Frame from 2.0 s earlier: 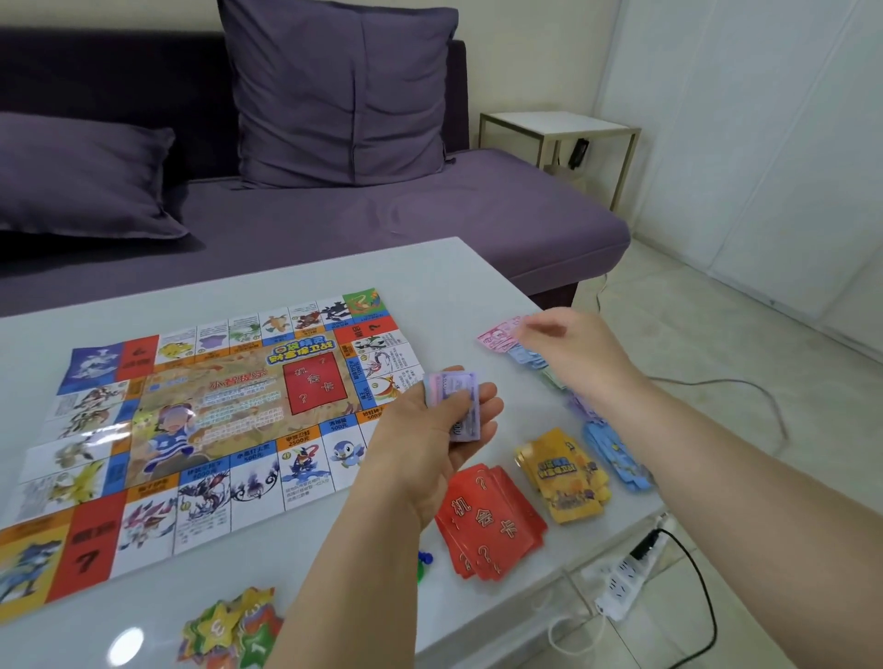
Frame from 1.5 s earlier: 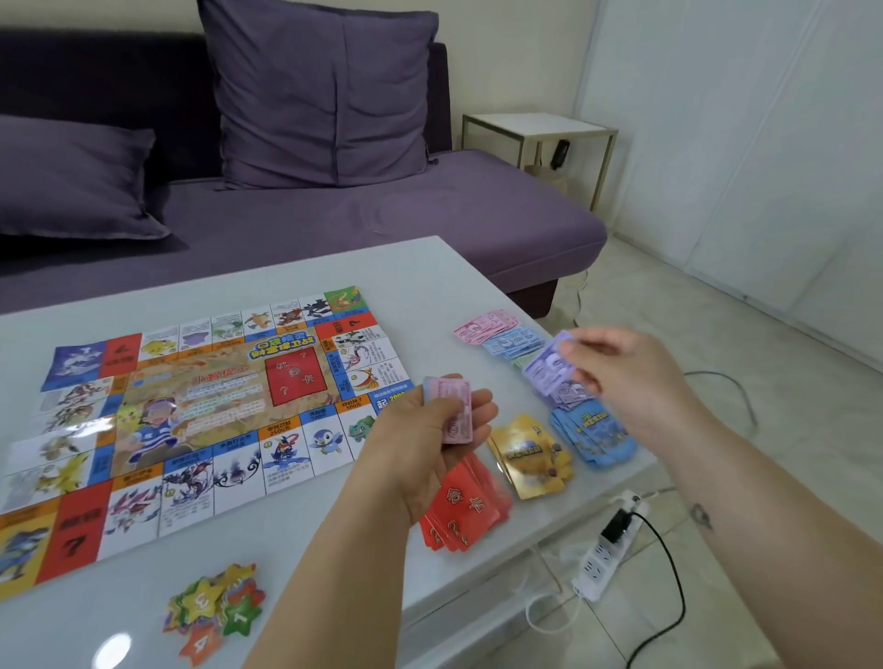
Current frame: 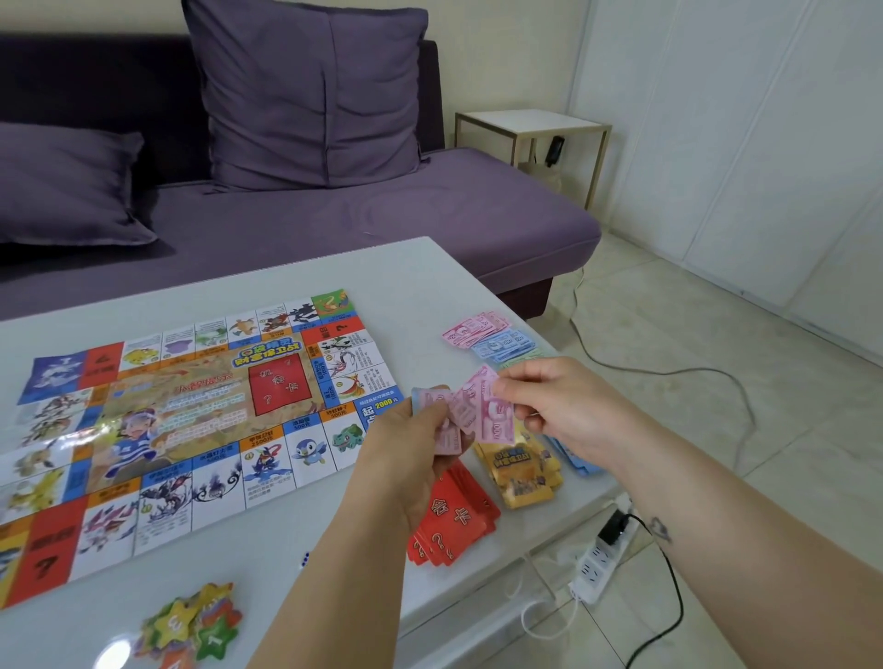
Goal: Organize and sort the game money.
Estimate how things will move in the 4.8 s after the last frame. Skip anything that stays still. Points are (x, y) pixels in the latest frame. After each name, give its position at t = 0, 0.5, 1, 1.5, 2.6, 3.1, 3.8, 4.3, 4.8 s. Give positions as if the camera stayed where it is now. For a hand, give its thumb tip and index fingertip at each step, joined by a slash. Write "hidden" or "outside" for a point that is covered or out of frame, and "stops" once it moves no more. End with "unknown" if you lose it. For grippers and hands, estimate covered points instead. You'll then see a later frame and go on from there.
stack of mixed play money: (436, 418) (432, 408) (423, 410) (396, 400) (417, 429) (403, 420) (425, 438) (402, 422) (402, 419)
bunch of pink play banknotes: (488, 407) (484, 422) (471, 426) (446, 399) (468, 332) (468, 332) hidden hidden hidden
green play banknote: hidden hidden (423, 410) (396, 400) (450, 420) (531, 352) hidden hidden hidden
bunch of blue play banknotes: hidden hidden hidden hidden hidden (403, 420) (456, 426) (447, 435) (448, 436)
left hand: (447, 400)/(460, 398) (459, 402)/(462, 397) (470, 409)/(460, 390) (437, 387)/(424, 376) (432, 408)/(444, 393) (414, 400)/(417, 381) (441, 422)/(452, 398) (434, 415)/(437, 418) (430, 413)/(437, 406)
right hand: (490, 388)/(486, 388) (474, 398)/(460, 387) (462, 408)/(452, 408) (455, 379)/(447, 365) (454, 393)/(452, 401) (551, 335)/(549, 335) (443, 396)/(454, 410) (432, 409)/(431, 411) (428, 413)/(426, 398)

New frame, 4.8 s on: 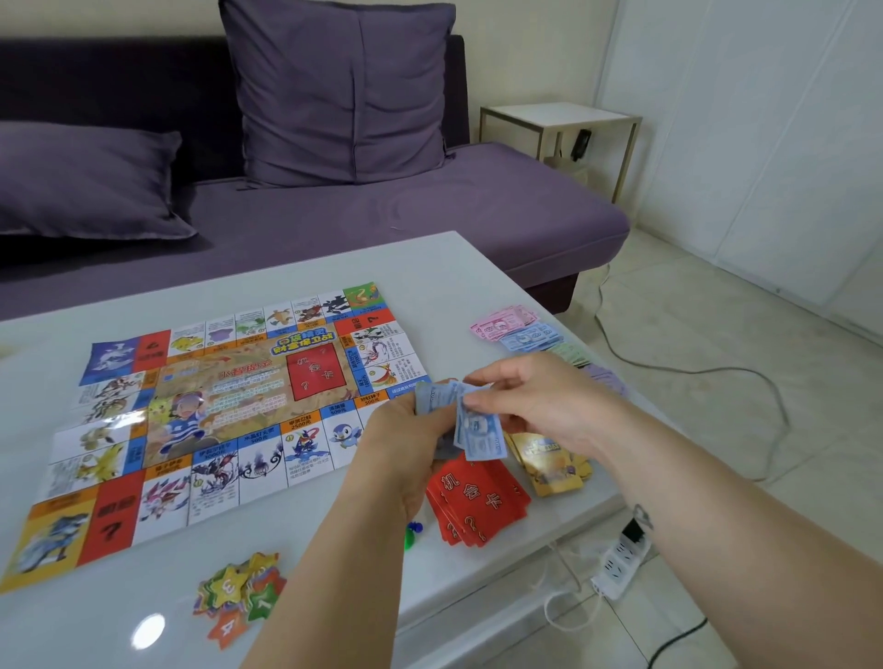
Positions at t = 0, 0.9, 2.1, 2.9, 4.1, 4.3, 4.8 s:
stack of mixed play money: (436, 406) (437, 411) (439, 413) (433, 408) (421, 390) (422, 388) (396, 371)
bunch of blue play banknotes: (480, 423) (493, 396) (487, 406) (489, 411) (477, 388) (479, 381) (529, 328)
purple play banknote: hidden hidden hidden hidden (421, 387) (421, 384) (389, 359)
left hand: (463, 401)/(470, 394) (449, 396)/(457, 375) (456, 401)/(465, 382) (467, 402)/(466, 387) (454, 376)/(453, 373) (454, 374)/(452, 370) (416, 344)/(416, 346)
right hand: (461, 400)/(458, 386) (487, 378)/(479, 376) (481, 382)/(474, 373) (485, 395)/(484, 388) (485, 377)/(484, 379) (487, 371)/(481, 375) (538, 320)/(548, 317)

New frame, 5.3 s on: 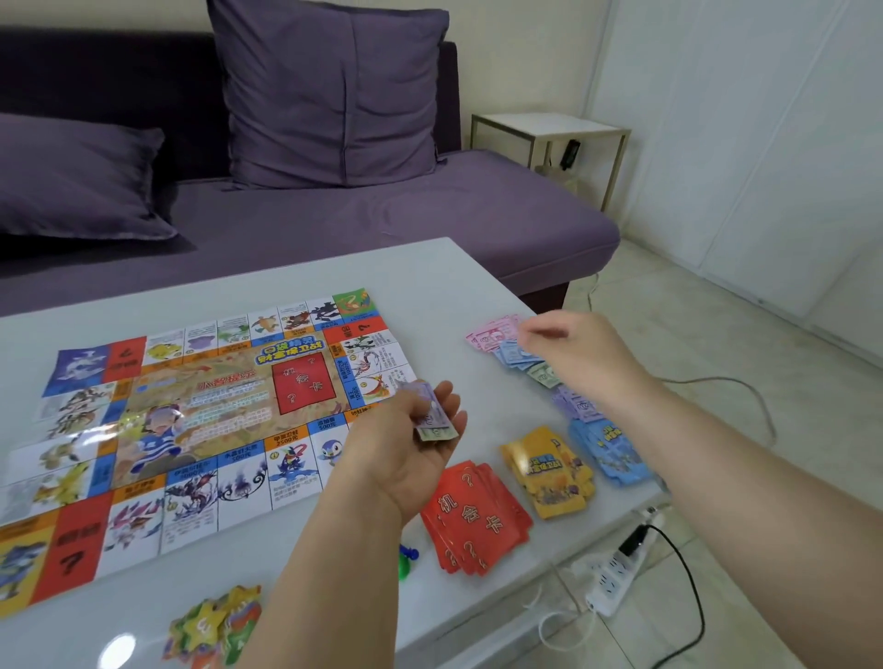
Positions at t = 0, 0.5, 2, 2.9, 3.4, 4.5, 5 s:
stack of mixed play money: (430, 411) (473, 455) (469, 434) (454, 429) (456, 426) (458, 420) (464, 441)
purple play banknote: (429, 407) (502, 424) hidden hidden hidden hidden hidden
bunch of green play banknotes: hidden (471, 453) (523, 429) (503, 434) (502, 444) (551, 373) (551, 373)
blue play banknote: hidden hidden hidden hidden (456, 424) (458, 420) (490, 410)
left hand: (432, 405)/(440, 380) (493, 448)/(515, 426) (484, 428)/(498, 422) (477, 417)/(489, 415) (490, 420)/(496, 422) (467, 414)/(478, 387) (466, 411)/(486, 394)
right hand: (518, 335)/(509, 333) (484, 414)/(491, 433) (512, 398)/(514, 392) (495, 408)/(498, 400) (494, 415)/(486, 410) (561, 337)/(563, 335) (491, 386)/(495, 396)

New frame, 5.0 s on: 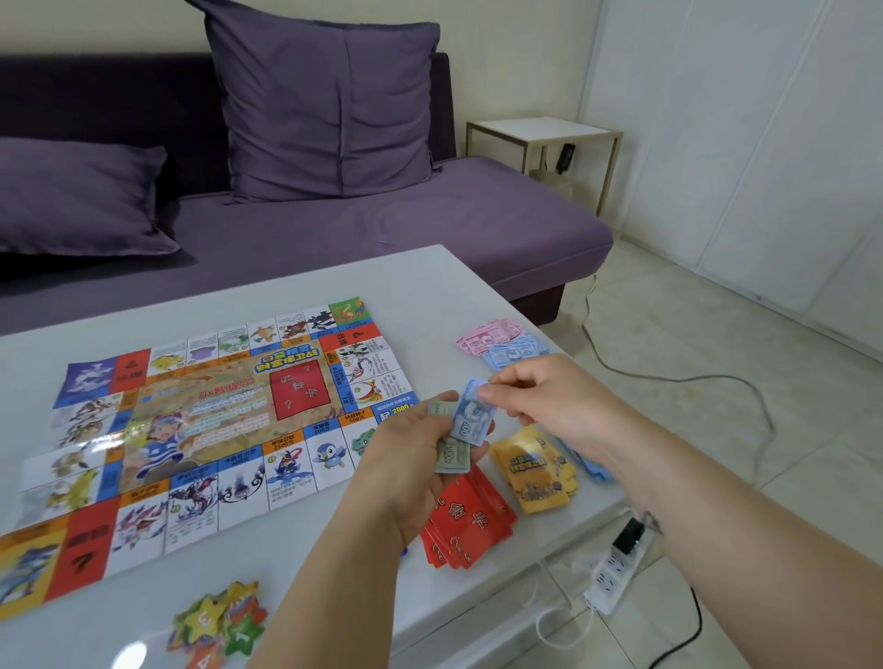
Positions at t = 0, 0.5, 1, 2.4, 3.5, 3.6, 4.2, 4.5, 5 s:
stack of mixed play money: (450, 441) (429, 423) (447, 431) (423, 417) (441, 417) (451, 419) (409, 405) (398, 382) (524, 367)
blue play banknote: (473, 411) (512, 342) hidden hidden hidden hidden hidden hidden hidden
green play banknote: (450, 444) (430, 423) (471, 429) (536, 375) hidden hidden hidden hidden hidden
green play banknote: hidden hidden hidden (430, 414) (541, 374) hidden hidden hidden hidden
pink play banknote: hidden hidden hidden hidden (444, 416) (454, 420) (482, 335) (485, 333) hidden
left hand: (451, 413)/(470, 396) (426, 412)/(431, 383) (466, 416)/(457, 382) (430, 405)/(438, 380) (456, 405)/(450, 380) (465, 405)/(433, 362) (415, 383)/(428, 373) (410, 369)/(418, 371) (494, 397)/(490, 378)
right hand: (474, 388)/(478, 397) (527, 322)/(531, 312) (450, 400)/(463, 406) (528, 340)/(525, 336) (534, 328)/(546, 322) (482, 348)/(488, 365) (495, 323)/(490, 323) (491, 299)/(498, 295) (540, 365)/(541, 348)

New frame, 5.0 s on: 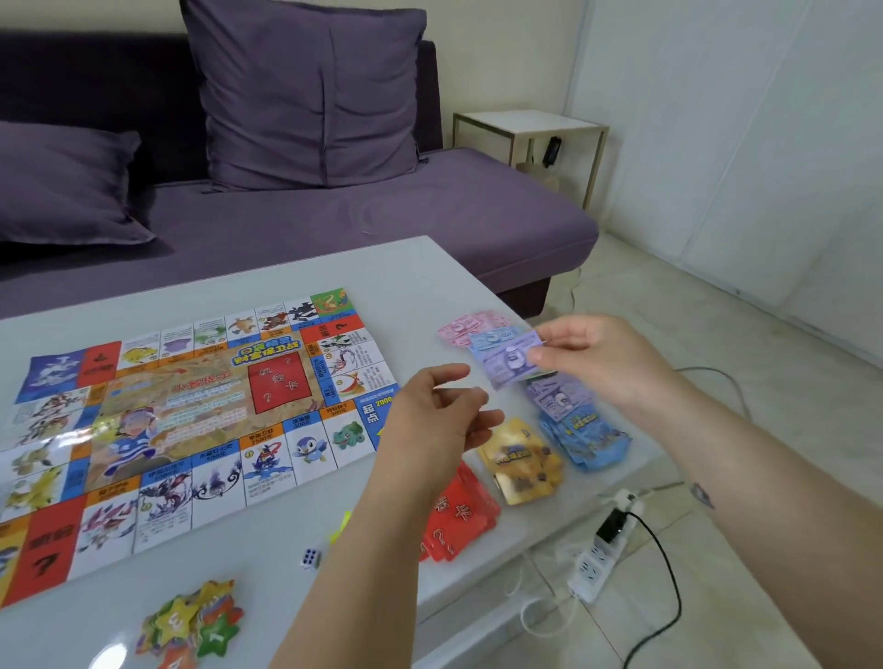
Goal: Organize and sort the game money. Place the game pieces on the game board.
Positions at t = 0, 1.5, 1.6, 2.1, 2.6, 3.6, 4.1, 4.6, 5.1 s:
pile of colorful star tokens: (189, 624) (189, 624) (189, 624) (189, 624) (183, 623) (179, 618) (168, 615) (154, 590) (166, 604)
left hand: (478, 388)/(474, 369) (198, 559)/(226, 530) (172, 551)/(197, 520) (174, 611)/(163, 548) (197, 647)/(177, 577) (198, 643)/(171, 618) (192, 639)/(158, 635) (189, 613)/(179, 621) (171, 603)/(232, 548)
right hand: (525, 355)/(526, 338) (406, 504)/(445, 446) (402, 506)/(442, 445) (270, 574)/(262, 494) (207, 633)/(194, 586) (190, 649)/(177, 621) (171, 637)/(171, 614) (160, 600)/(151, 591) (159, 596)/(142, 582)

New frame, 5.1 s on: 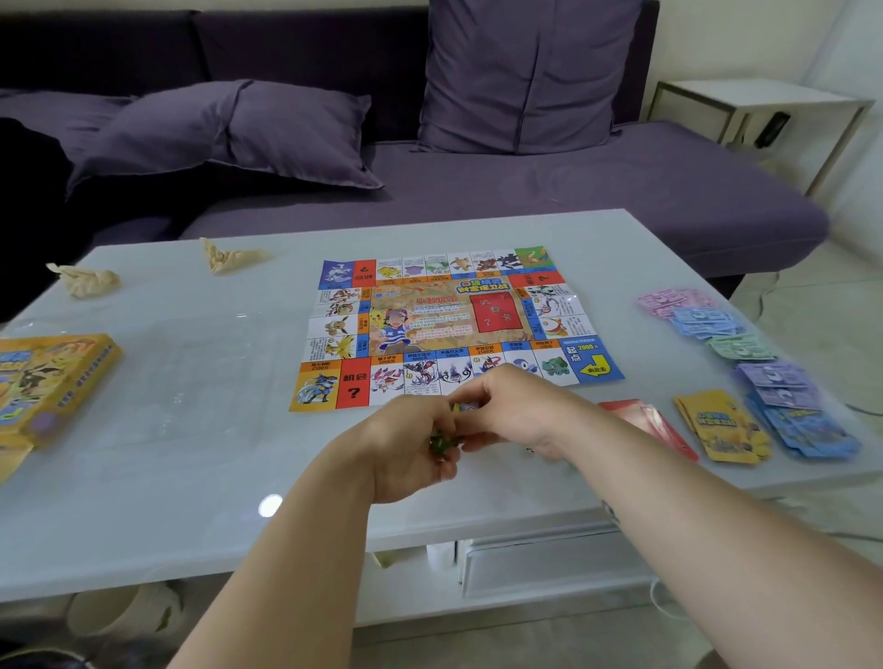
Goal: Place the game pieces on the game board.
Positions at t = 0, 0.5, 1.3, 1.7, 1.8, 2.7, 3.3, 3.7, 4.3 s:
pile of colorful star tokens: (443, 435) (456, 420) (461, 406) (449, 404) (448, 401) (450, 391) (448, 400) (411, 417) (274, 523)
orange star token: hidden hidden hidden hidden (465, 398) (464, 397) (462, 386) (463, 367) (420, 483)
left hand: (448, 435)/(477, 417) (438, 365)/(478, 398) (452, 377)/(492, 369) (446, 363)/(486, 353) (436, 362)/(479, 351) (438, 360)/(465, 353) (444, 360)/(472, 367) (410, 369)/(436, 375) (316, 483)/(326, 454)
right hand: (442, 427)/(429, 416) (448, 418)/(434, 403) (444, 407)/(424, 382) (436, 389)/(427, 361) (449, 369)/(438, 354) (463, 399)/(456, 375) (456, 386)/(464, 395) (459, 358)/(452, 371) (421, 472)/(419, 487)

